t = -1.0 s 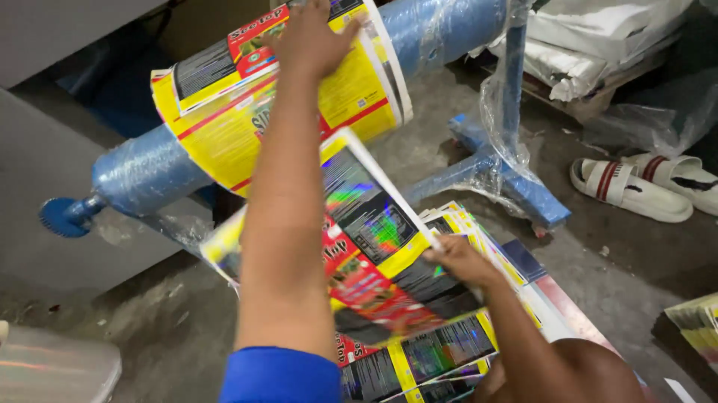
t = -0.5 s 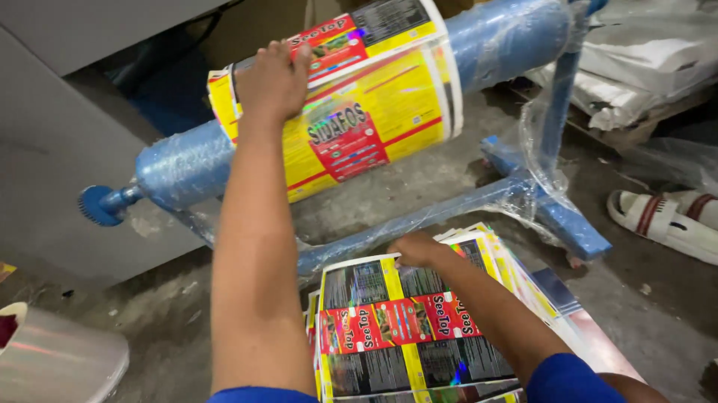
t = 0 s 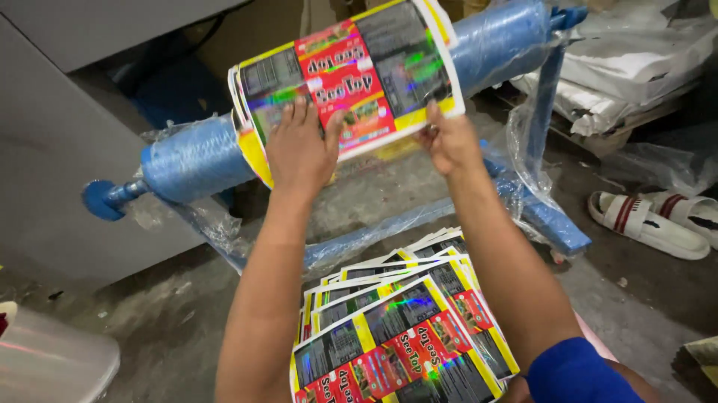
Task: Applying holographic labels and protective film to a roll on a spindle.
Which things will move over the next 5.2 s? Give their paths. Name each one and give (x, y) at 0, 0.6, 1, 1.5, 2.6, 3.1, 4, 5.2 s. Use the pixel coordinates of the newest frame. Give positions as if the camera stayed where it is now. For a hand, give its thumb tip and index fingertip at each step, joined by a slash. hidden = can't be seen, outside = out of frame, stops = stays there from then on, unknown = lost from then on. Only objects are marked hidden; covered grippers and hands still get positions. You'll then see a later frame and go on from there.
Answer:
roll of label sheets on blue spindle: (348, 101) (334, 101) (333, 98) (337, 80) (337, 98) (345, 100) (340, 100) (346, 84)
black and red SeeTop label sheet: (342, 81) (358, 165) (371, 188) (393, 233) (390, 267) (406, 324) stops
yellow SIDAFOS label sheet: hidden hidden hidden hidden (361, 102) (355, 121) (361, 167) (377, 232)
left hand: (339, 118)/(306, 100) (309, 70)/(281, 52) (308, 71)/(285, 54) (303, 65)/(293, 71) (398, 47)/(351, 30) (304, 61)/(280, 59) (311, 92)/(289, 65) (313, 78)/(282, 59)
right hand: (439, 103)/(427, 103) (477, 241)/(461, 236) (444, 209)/(437, 204) (510, 203)/(496, 193) (451, 258)/(443, 251) (399, 259)/(393, 241) (460, 203)/(456, 195) (474, 208)/(461, 199)

